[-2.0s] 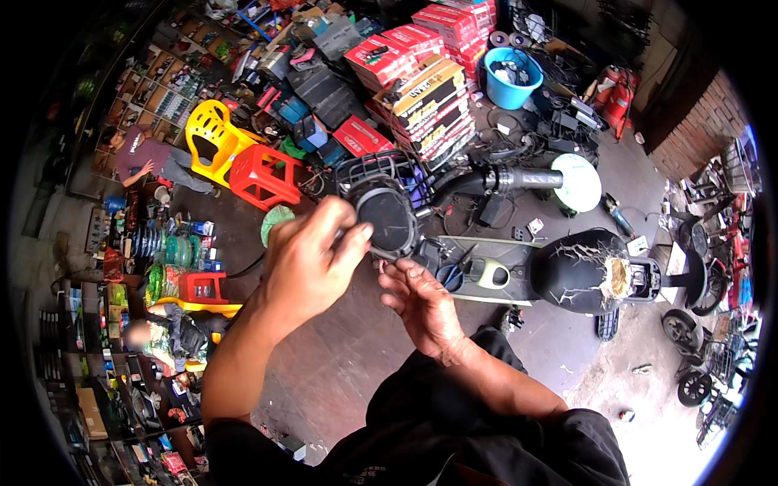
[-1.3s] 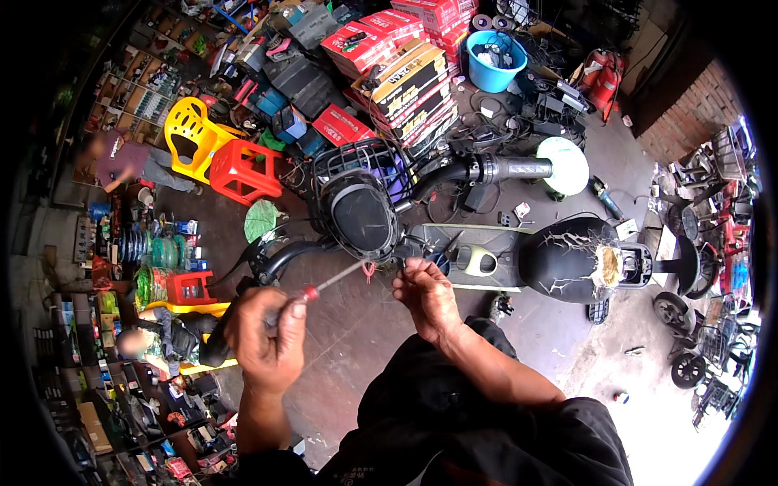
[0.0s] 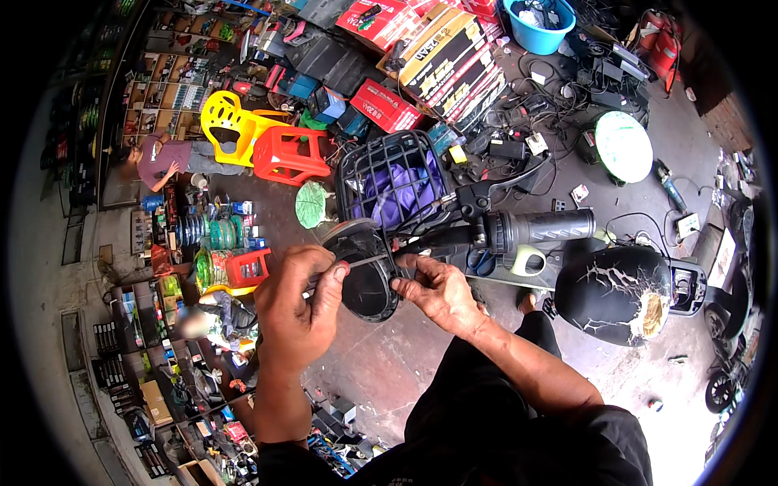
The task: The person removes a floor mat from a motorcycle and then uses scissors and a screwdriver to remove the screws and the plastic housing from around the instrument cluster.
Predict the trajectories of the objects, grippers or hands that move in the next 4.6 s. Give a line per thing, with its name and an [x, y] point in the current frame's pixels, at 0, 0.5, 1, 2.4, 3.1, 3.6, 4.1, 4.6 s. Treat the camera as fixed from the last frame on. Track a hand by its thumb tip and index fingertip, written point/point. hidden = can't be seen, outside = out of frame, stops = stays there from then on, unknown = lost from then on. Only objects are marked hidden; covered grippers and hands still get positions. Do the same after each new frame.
red-handled screwdriver: [344, 267] [358, 256] [356, 258] hidden hidden hidden hidden hidden
black oval instrument cluster cover: [366, 279] [369, 280] [371, 284] [345, 310] stops
left hand: [339, 266]/[328, 265] [343, 272]/[344, 261] [367, 261]/[339, 246] [372, 262]/[354, 219] [351, 240]/[338, 225] [346, 246]/[331, 234] [355, 259]/[349, 235] [353, 248]/[328, 224]
right hand: [397, 284]/[399, 266] [395, 281]/[398, 263] [401, 269]/[400, 258] [354, 257]/[356, 234] unknown

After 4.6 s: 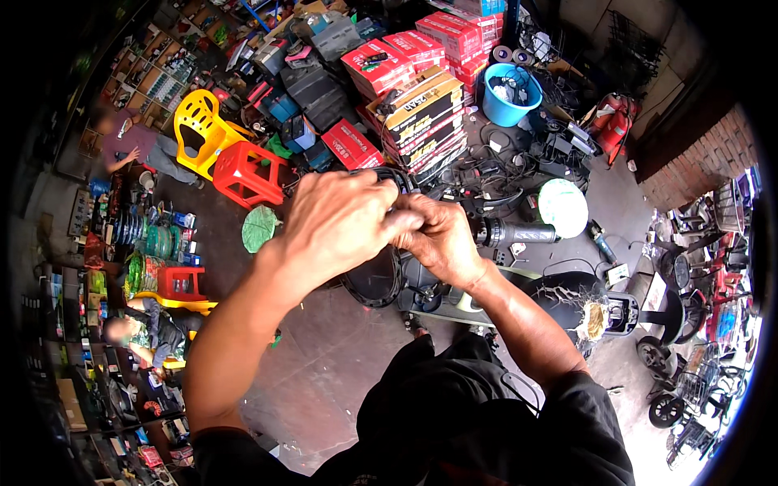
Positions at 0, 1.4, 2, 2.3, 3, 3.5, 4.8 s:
red-handled screwdriver: hidden hidden [393, 232] [397, 236] [376, 236] [384, 269] [205, 204]
left hand: [399, 219]/[379, 198] [382, 226]/[388, 209] [387, 234]/[386, 211] [387, 235]/[383, 218] [374, 239]/[357, 224] [384, 282]/[367, 264] [222, 210]/[222, 198]
right hand: [384, 237]/[386, 216] [398, 263]/[390, 254] [405, 256]/[391, 251] [401, 257]/[388, 253] [404, 250]/[391, 254] [389, 251]/[401, 263] [444, 283]/[438, 313]

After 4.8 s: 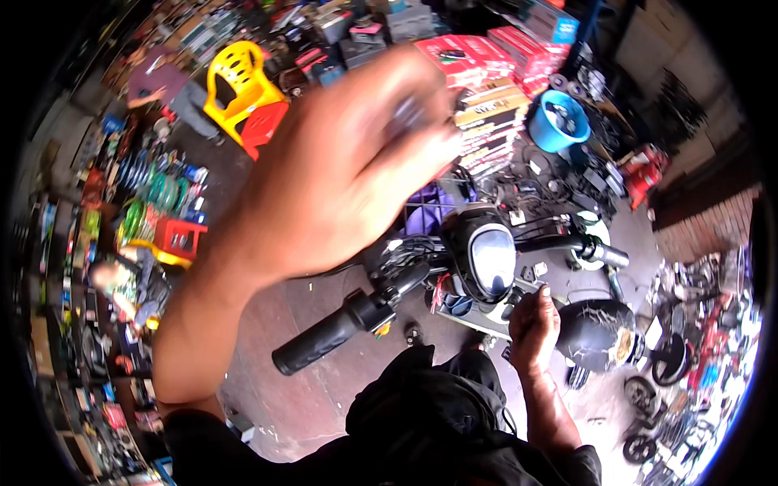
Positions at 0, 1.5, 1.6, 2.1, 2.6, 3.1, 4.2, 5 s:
black oval instrument cluster cover: [489, 258] [482, 289] [481, 287] [480, 289] [479, 274] [483, 273] [476, 276] [471, 277]
left hand: [456, 137]/[443, 120] [511, 236]/[505, 220] [507, 235]/[503, 221] [517, 227]/[499, 207] [514, 231]/[516, 210] [517, 236]/[512, 204] [501, 223]/[497, 183] [502, 227]/[515, 205]
right hand: [547, 286]/[533, 315] [486, 295]/[504, 310] [487, 295]/[504, 310] [486, 264]/[504, 250] [486, 245]/[487, 226] [504, 241]/[503, 232] [466, 239]/[465, 225] [468, 228]/[466, 207]

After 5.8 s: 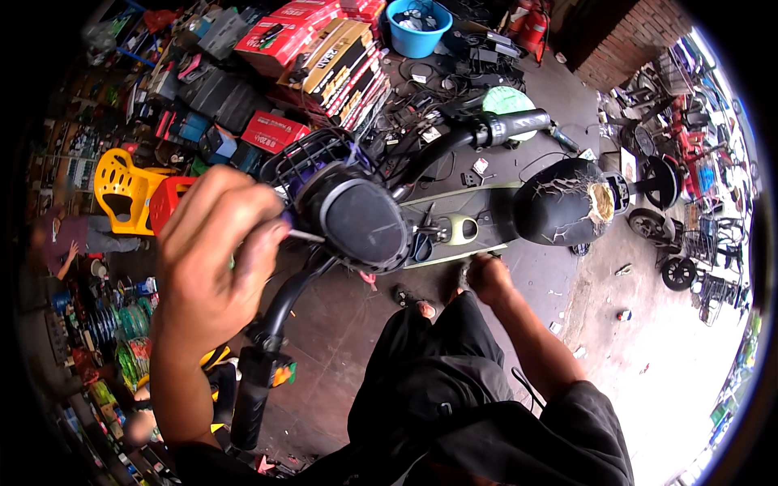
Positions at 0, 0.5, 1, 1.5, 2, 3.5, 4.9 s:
red-handled screwdriver: [287, 231] [239, 257] [208, 276] [245, 239] [295, 196] [280, 174] [202, 170]
black oval instrument cluster cover: [362, 221] [362, 221] [362, 221] [343, 241] [351, 221] [351, 224] [340, 201]
black scooter handlebar: [359, 231] [359, 231] [359, 231] [341, 228] [350, 225] [352, 233] [357, 226]
right hand: [479, 250]/[477, 254] [426, 247]/[424, 255] [444, 249]/[433, 257] [353, 217]/[368, 178] [348, 258]/[372, 158] [346, 248]/[381, 162] [362, 216]/[378, 153]

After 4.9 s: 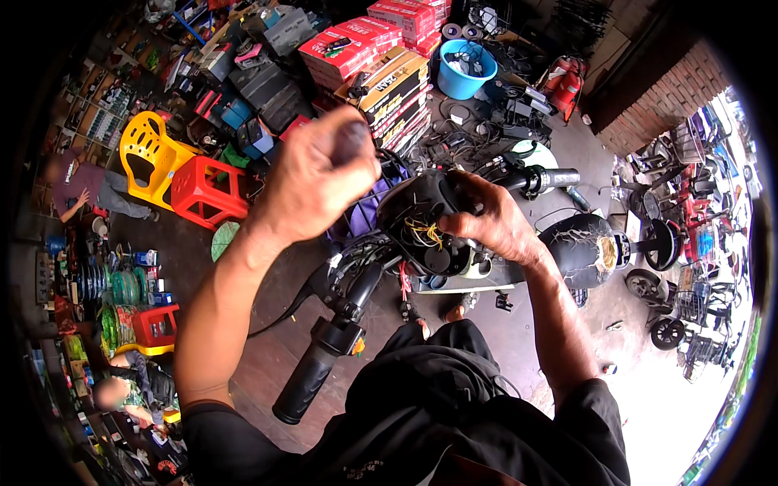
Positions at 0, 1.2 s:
red-handled screwdriver: [350, 143] [407, 180]
black oval instrument cluster cover: [435, 207] [435, 188]
left hand: [383, 166]/[368, 165] [430, 197]/[427, 198]
right hand: [447, 223]/[454, 179] [452, 204]/[461, 169]

